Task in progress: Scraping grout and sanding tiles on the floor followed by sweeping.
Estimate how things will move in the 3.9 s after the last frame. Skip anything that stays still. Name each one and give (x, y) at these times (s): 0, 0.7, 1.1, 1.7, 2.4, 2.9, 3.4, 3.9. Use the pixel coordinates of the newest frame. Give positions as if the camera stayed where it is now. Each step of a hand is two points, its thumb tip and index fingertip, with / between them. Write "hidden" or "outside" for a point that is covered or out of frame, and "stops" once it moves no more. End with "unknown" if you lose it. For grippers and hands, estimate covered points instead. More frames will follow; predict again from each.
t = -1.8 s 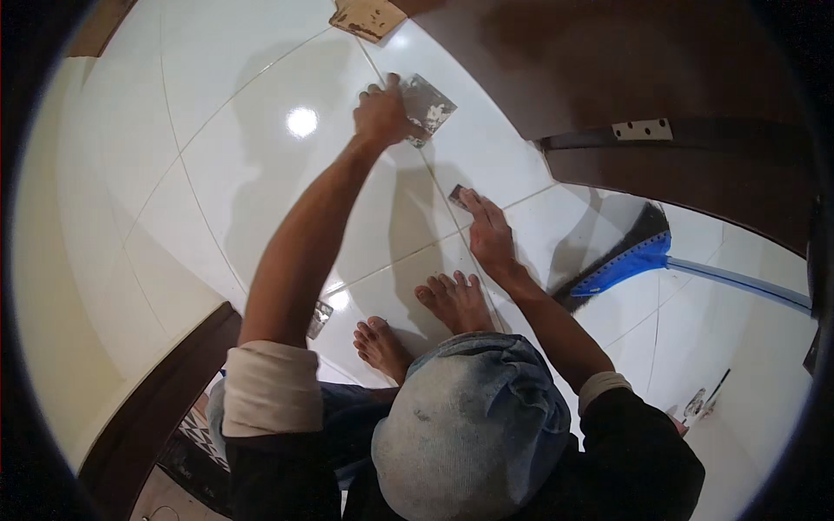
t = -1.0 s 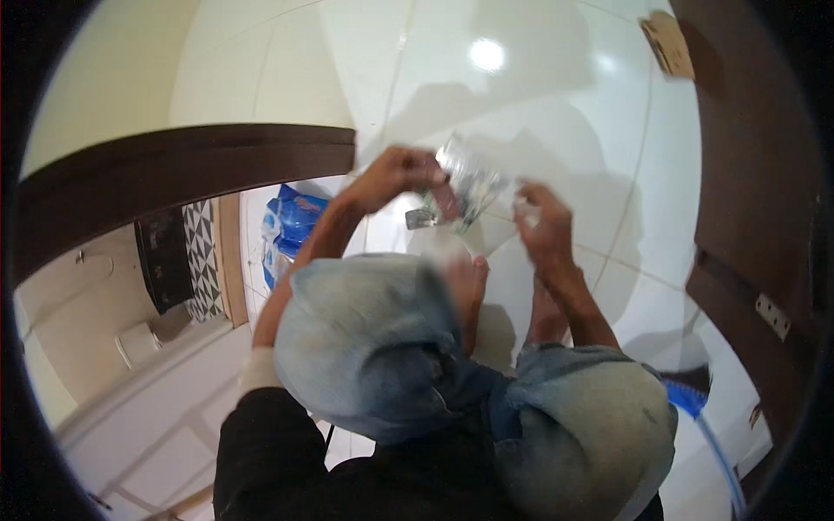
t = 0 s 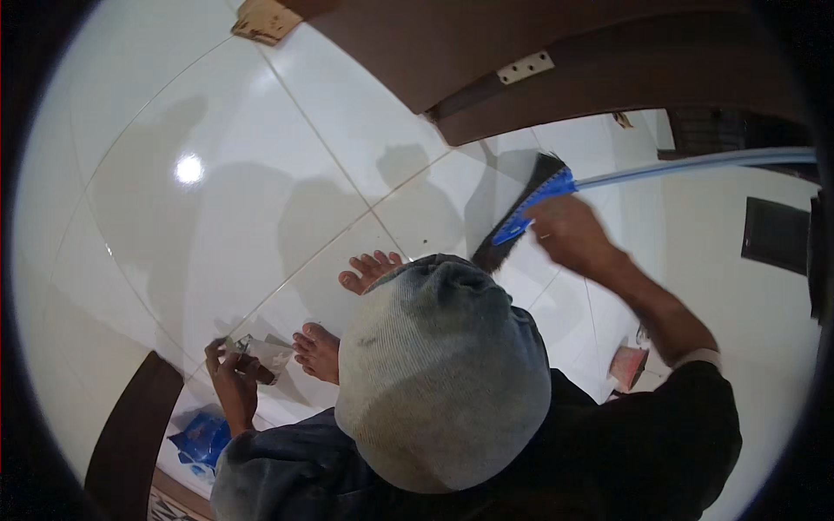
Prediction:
blue broom with black bristles: (558, 188) (575, 202) (501, 211) hidden (119, 347) hidden hidden (688, 356)
metal scrapers with sandpaper: (259, 358) (267, 357) (236, 335) outside outside outside outside outside
left hand: (252, 365)/(248, 360) (259, 353)/(252, 348) (229, 348)/(223, 358) outside outside outside outside outside
right hand: (538, 234)/(528, 215) (676, 198)/(670, 183) (654, 255)/(643, 248) (118, 328)/(79, 280) (741, 279)/(696, 232) (471, 504)/(433, 490) outside (658, 429)/(659, 434)

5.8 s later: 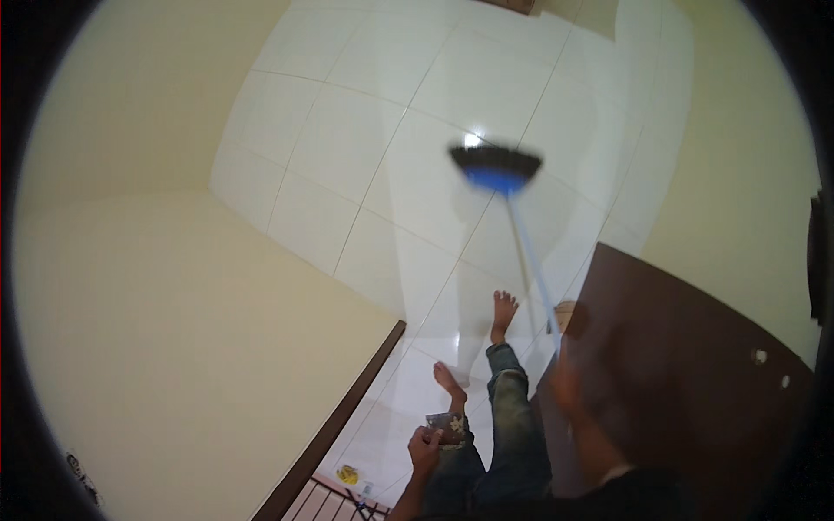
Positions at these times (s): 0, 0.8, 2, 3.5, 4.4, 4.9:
blue broom with black bristles: (502, 184) (472, 26) outside (252, 155) (298, 14) (334, 27)
metal scrapers with sandpaper: (446, 429) (451, 434) (320, 254) (290, 216) (290, 160) (246, 159)
left hand: (441, 431)/(434, 437) (441, 438)/(433, 448) (315, 248)/(313, 260) (284, 218)/(288, 225) (255, 182)/(254, 192) (237, 160)/(235, 171)
right hand: (565, 355)/(570, 335) (520, 123)/(520, 105) (467, 72)/(466, 56) (294, 162)/(296, 168) (306, 50)/(305, 53) (359, 63)/(365, 74)

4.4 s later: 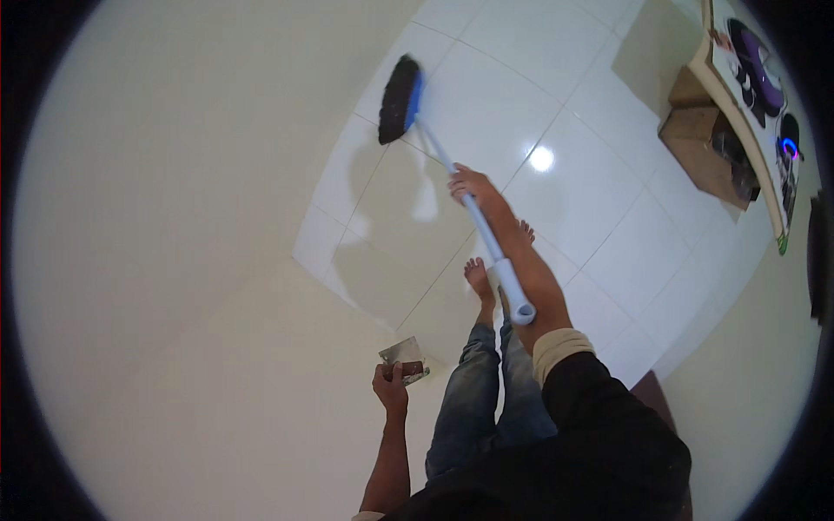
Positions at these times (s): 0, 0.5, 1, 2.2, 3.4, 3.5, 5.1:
blue broom with black bristles: (414, 109) (480, 219) (548, 276) (498, 185) (673, 347) (645, 347) (704, 370)
metal scrapers with sandpaper: (405, 362) (380, 384) (365, 378) (333, 408) (526, 450) (472, 499) (736, 410)
left hand: (374, 381)/(373, 389) (372, 386)/(368, 392) (368, 374)/(361, 378) (328, 408)/(314, 413) (495, 468)/(472, 472) (485, 494)/(460, 502) (753, 406)/(757, 401)
right hand: (421, 197)/(413, 189) (515, 362)/(507, 351) (541, 363)/(539, 357) (470, 300)/(462, 288) (558, 434)/(553, 437) (554, 459)/(551, 460) (661, 408)/(662, 402)

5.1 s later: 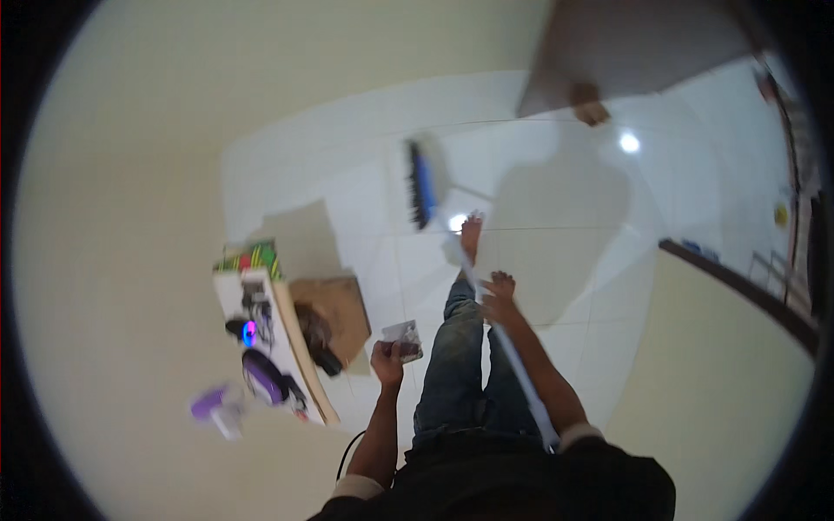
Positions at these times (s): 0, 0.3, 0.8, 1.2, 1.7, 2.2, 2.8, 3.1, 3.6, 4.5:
blue broom with black bristles: (429, 198) (494, 182) (616, 196) (701, 171) (663, 199) (734, 134) (714, 112) (744, 99) (728, 125) (717, 52)
metal scrapers with sandpaper: (401, 341) (347, 314) (369, 250) (461, 206) (610, 149) (649, 91) (710, 89) (724, 111) (735, 129) (753, 91)
left hand: (381, 355)/(376, 360) (341, 313)/(337, 313) (366, 248)/(357, 251) (452, 198)/(444, 202) (611, 146)/(602, 144) (652, 90)/(643, 83) (711, 86)/(706, 81) (725, 108)/(723, 106) (734, 126)/(733, 126) (752, 87)/(752, 91)
right hand: (474, 304)/(473, 293) (501, 254)/(501, 256) (566, 295)/(580, 283) (662, 224)/(669, 217) (629, 294)/(640, 282) (716, 185)/(722, 181) (731, 169)/(726, 164) (749, 150)/(748, 145) (750, 200)/(748, 188) (753, 103)/(748, 101)

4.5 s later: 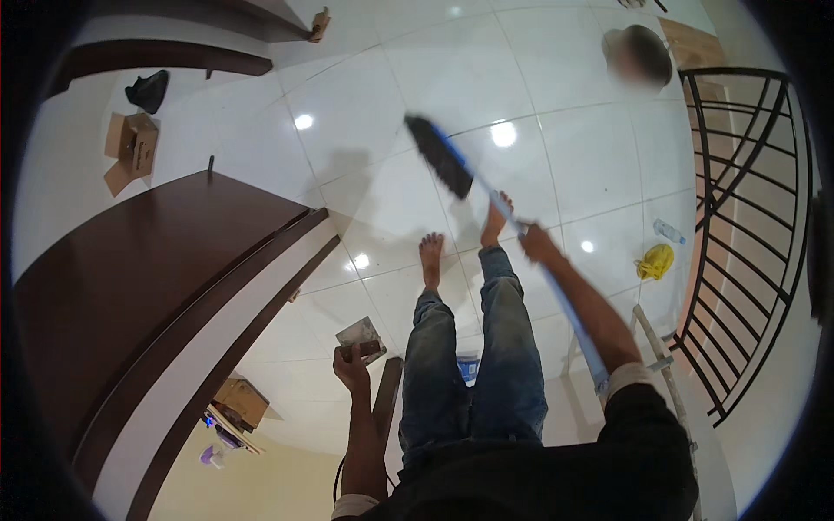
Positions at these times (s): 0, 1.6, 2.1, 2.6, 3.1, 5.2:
blue broom with black bristles: (457, 159) (473, 85) outside (500, 15) outside outside
metal scrapers with sandpaper: (361, 341) (386, 261) (402, 229) (458, 100) (515, 38) outside
left hand: (361, 336)/(358, 343) (379, 261)/(376, 270) (393, 230)/(392, 243) (452, 96)/(447, 110) (511, 34)/(508, 45) outside
right hand: (526, 239)/(527, 227) (587, 189)/(577, 174) (582, 78)/(577, 64) (542, 31)/(537, 32) outside outside

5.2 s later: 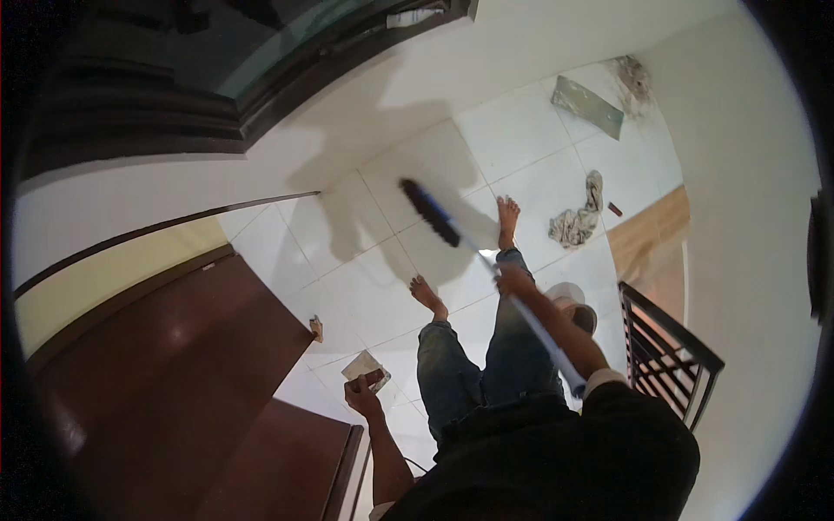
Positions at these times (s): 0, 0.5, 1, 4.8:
blue broom with black bristles: (443, 219) (580, 140) (558, 150) hidden
metal scrapers with sandpaper: (366, 374) (440, 316) (435, 340) hidden
left hand: (361, 375)/(362, 379) (437, 318)/(432, 328) (430, 341)/(430, 349) (527, 518)/(509, 516)
right hand: (499, 273)/(488, 267) (598, 152)/(585, 150) (577, 115)/(573, 114) (431, 357)/(427, 353)

